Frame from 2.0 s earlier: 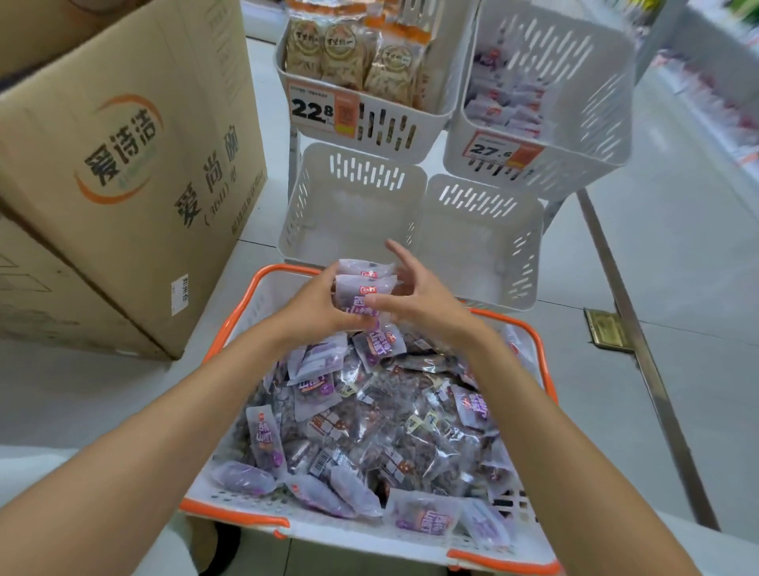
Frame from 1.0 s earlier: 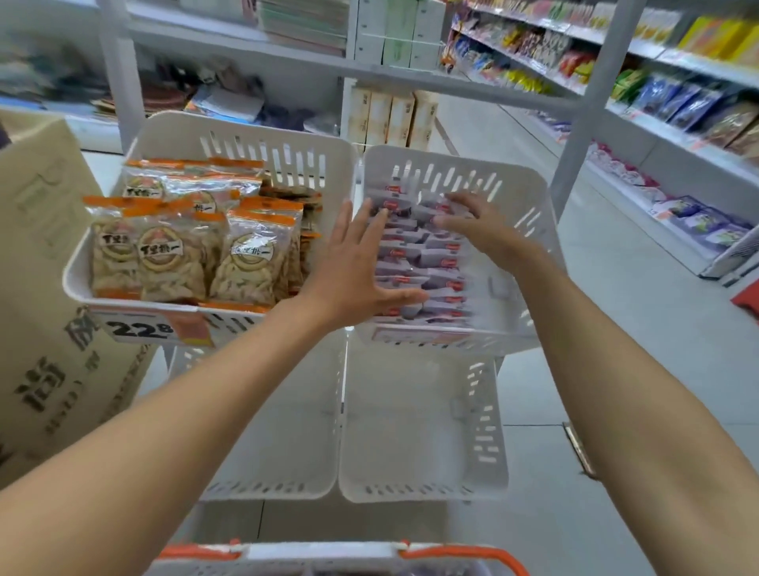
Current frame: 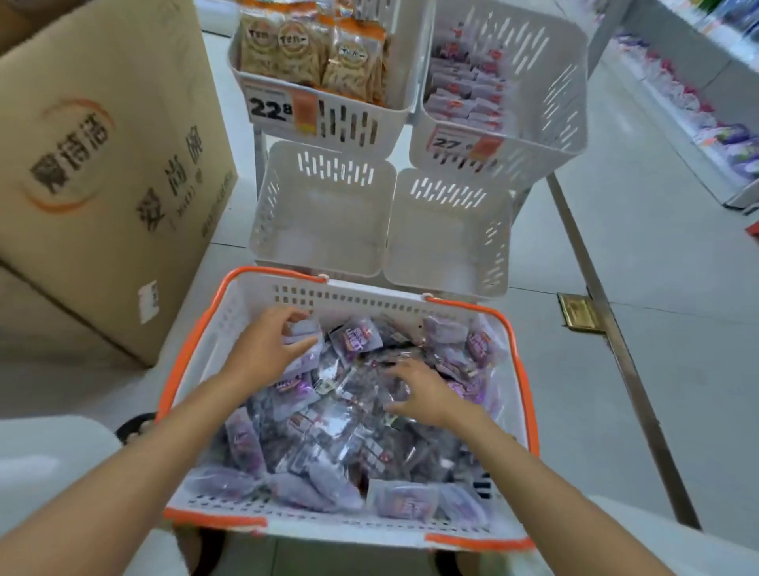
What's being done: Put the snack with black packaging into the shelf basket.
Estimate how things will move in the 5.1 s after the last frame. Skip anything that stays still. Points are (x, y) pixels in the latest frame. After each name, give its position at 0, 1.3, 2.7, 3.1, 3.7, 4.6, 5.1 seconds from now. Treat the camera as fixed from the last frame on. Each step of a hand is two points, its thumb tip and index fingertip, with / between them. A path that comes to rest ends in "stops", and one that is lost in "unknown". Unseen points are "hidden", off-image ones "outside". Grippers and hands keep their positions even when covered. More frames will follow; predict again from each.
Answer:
bunch of dark snack packets: hidden (277, 357) (293, 241) (287, 251) stops
bunch of dark snack packets: hidden hidden hidden hidden hidden (371, 348) (319, 321)
left hand: (315, 341)/(306, 321) (269, 375)/(260, 351) (263, 249)/(260, 225) (257, 255)/(256, 224) (333, 336)/(329, 309) (383, 380)/(370, 356) (330, 340)/(314, 301)
right hand: (383, 405)/(384, 372) (329, 436)/(339, 404) (286, 255)/(289, 232) (289, 257)/(285, 237) (387, 418)/(392, 378) (367, 358)/(371, 301) (321, 312)/(334, 263)

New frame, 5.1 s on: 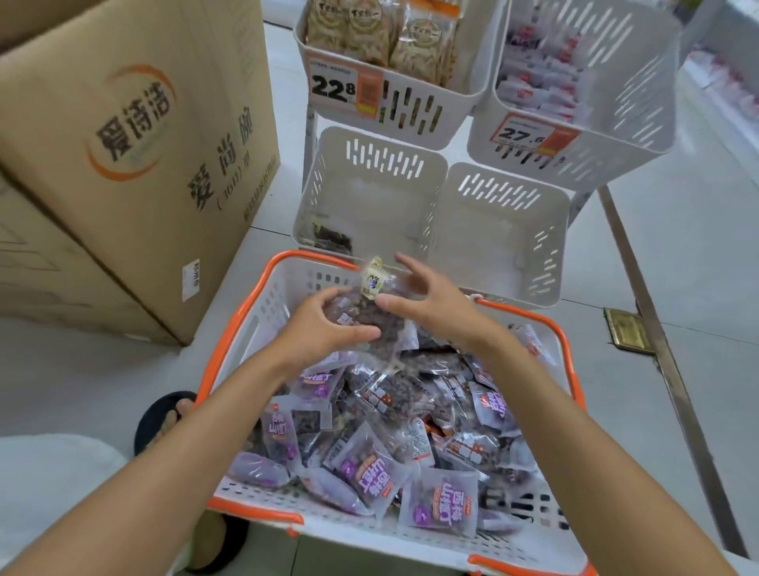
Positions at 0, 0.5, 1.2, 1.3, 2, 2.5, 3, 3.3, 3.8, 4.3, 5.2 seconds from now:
bunch of dark snack packets: (370, 314) (381, 176) (329, 223) stops
bunch of dark snack packets: hidden hidden hidden hidden (385, 387) (403, 389) (319, 353) (325, 357) (329, 338) (352, 334) (361, 221)
left hand: (380, 334)/(363, 292) (344, 224)/(313, 170) (319, 244)/(298, 205) (323, 237)/(306, 200) (332, 360)/(328, 330) (372, 381)/(353, 330) (332, 361)/(319, 339) (334, 362)/(318, 337) (330, 332)/(325, 326) (350, 357)/(335, 322) (355, 244)/(362, 208)
right hand: (375, 304)/(387, 254) (385, 187)/(399, 159) (341, 229)/(347, 208) (353, 235)/(361, 207) (395, 410)/(408, 376) (419, 385)/(425, 368) (383, 439)/(381, 417) (392, 436)/(391, 434) (437, 331)/(431, 325) (388, 348)/(404, 327) (362, 242)/(372, 200)

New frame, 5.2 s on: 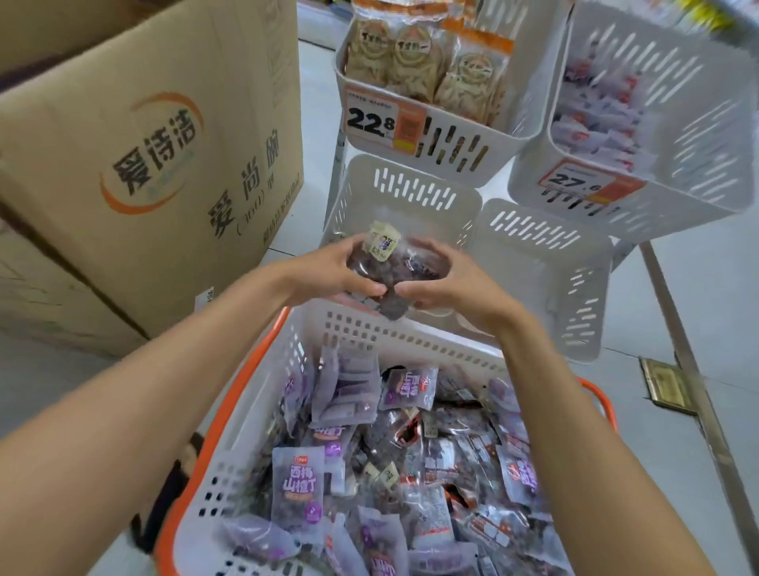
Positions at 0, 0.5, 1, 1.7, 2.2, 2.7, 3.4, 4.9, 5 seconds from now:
bunch of dark snack packets: (393, 268) (373, 227) (369, 233) stops
bunch of dark snack packets: hidden hidden hidden (384, 474) (393, 476) (359, 407) (386, 436) (374, 214) (379, 214)
left hand: (383, 292)/(393, 253) (356, 278)/(324, 212) (353, 269)/(346, 227) (365, 426)/(364, 388) (365, 444)/(372, 412) (367, 424)/(342, 380) (379, 391)/(382, 392) (370, 269)/(347, 210) (375, 270)/(356, 221)
right hand: (393, 294)/(405, 242) (371, 239)/(382, 223) (376, 266)/(391, 232) (394, 497)/(404, 443) (411, 517)/(404, 495) (417, 454)/(422, 403) (394, 417)/(382, 403) (374, 227)/(390, 203) (383, 249)/(398, 220)

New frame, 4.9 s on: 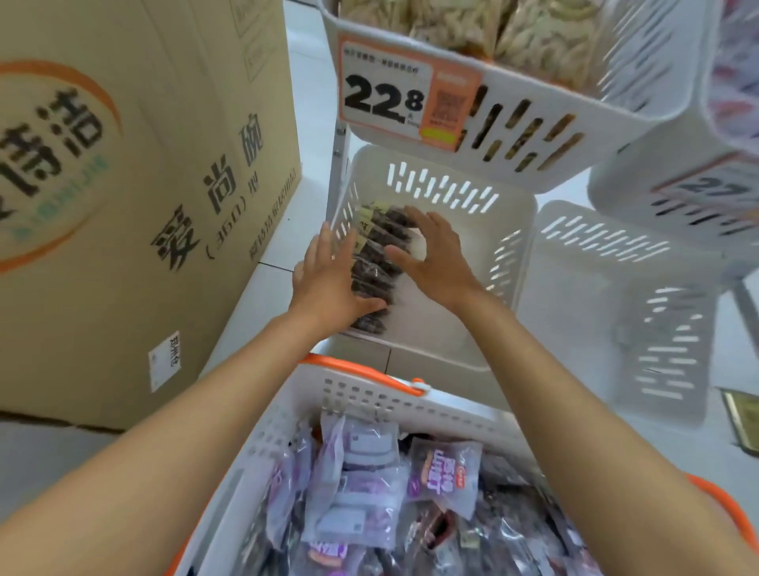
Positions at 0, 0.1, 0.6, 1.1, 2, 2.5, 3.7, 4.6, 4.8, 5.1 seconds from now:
bunch of dark snack packets: hidden hidden (519, 552) (509, 568) (438, 546) (405, 540) (479, 489) (436, 335) (429, 332) (430, 339)
left hand: (384, 301)/(352, 221) (391, 308)/(364, 239) (395, 508)/(388, 428) outside/(431, 468) outside/(428, 519) (411, 572)/(396, 512) (455, 565)/(468, 464) (374, 329)/(364, 255) (388, 335)/(376, 269) (427, 434)/(425, 371)
right hand: (389, 245)/(410, 208) (403, 281)/(422, 236) outside/(542, 502) (535, 555)/(519, 545) outside/(538, 492) (520, 573)/(515, 525) (464, 575)/(450, 422) (429, 338)/(420, 312) (427, 337)/(426, 301) (526, 465)/(516, 439)

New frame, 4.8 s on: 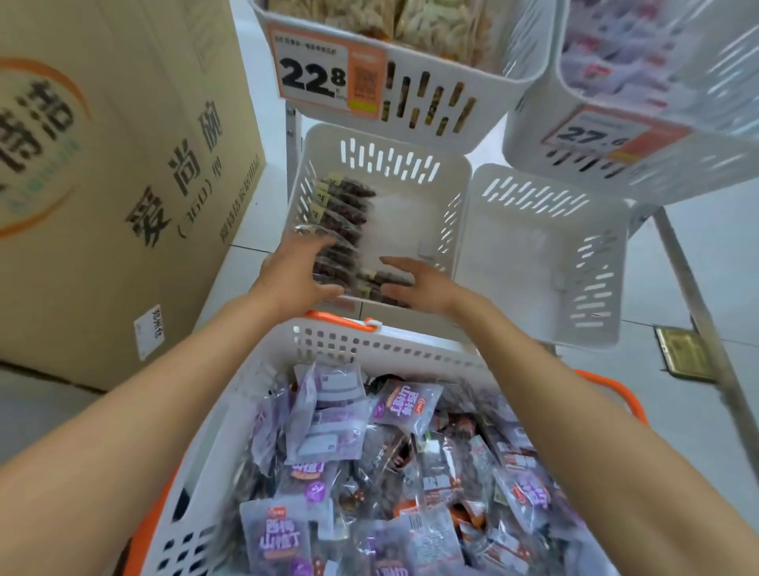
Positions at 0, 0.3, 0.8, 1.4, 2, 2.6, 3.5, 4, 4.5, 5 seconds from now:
bunch of dark snack packets: hidden (451, 486) (436, 488) (306, 451) (321, 446) (298, 435) (427, 238) (379, 258) stops
bunch of dark snack packets: hidden hidden hidden hidden hidden hidden hidden hidden (374, 505) (402, 480)
purple snack packet: (406, 403) (406, 403) (406, 403) (406, 403) (437, 428) (438, 424) (439, 418) stops
left hand: (346, 288)/(333, 234) (377, 356)/(372, 307) (370, 469)/(356, 404) (321, 452)/(316, 424) (324, 449)/(320, 432) (298, 424)/(295, 419) (371, 286)/(346, 207) (352, 297)/(336, 227) (374, 346)/(370, 292) (326, 443)/(328, 396)
right hand: (382, 290)/(381, 262) (455, 370)/(446, 350) (424, 472)/(448, 472) (388, 451)/(411, 426) (433, 463)/(439, 439) (418, 435)/(405, 386) (432, 262)/(444, 218) (383, 270)/(387, 252) (410, 374)/(408, 328) (407, 466)/(405, 453)

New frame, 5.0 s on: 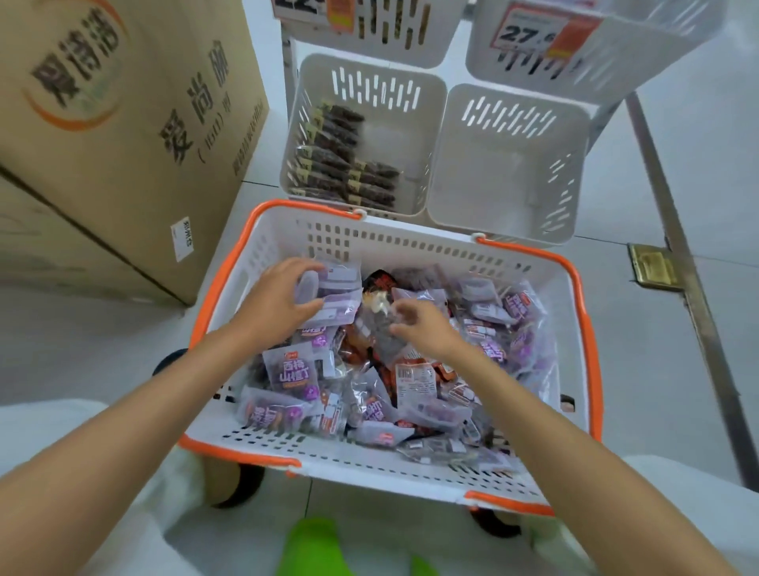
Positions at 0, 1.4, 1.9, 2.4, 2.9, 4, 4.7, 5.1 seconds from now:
bunch of dark snack packets: (382, 325) (365, 289) (344, 234) (391, 108) (383, 147) stops
left hand: (323, 299)/(324, 267) (367, 284)/(347, 258) (354, 271)/(337, 211) (354, 175)/(330, 96) (340, 198)/(323, 130) (330, 274)/(326, 235) (342, 323)/(339, 288) (347, 333)/(344, 299)
right hand: (389, 329)/(388, 320) (400, 267)/(409, 256) (349, 243)/(356, 209) (393, 128)/(408, 94) (385, 157)/(391, 140) (397, 312)/(396, 270) (397, 354)/(391, 354) (390, 376)/(407, 383)

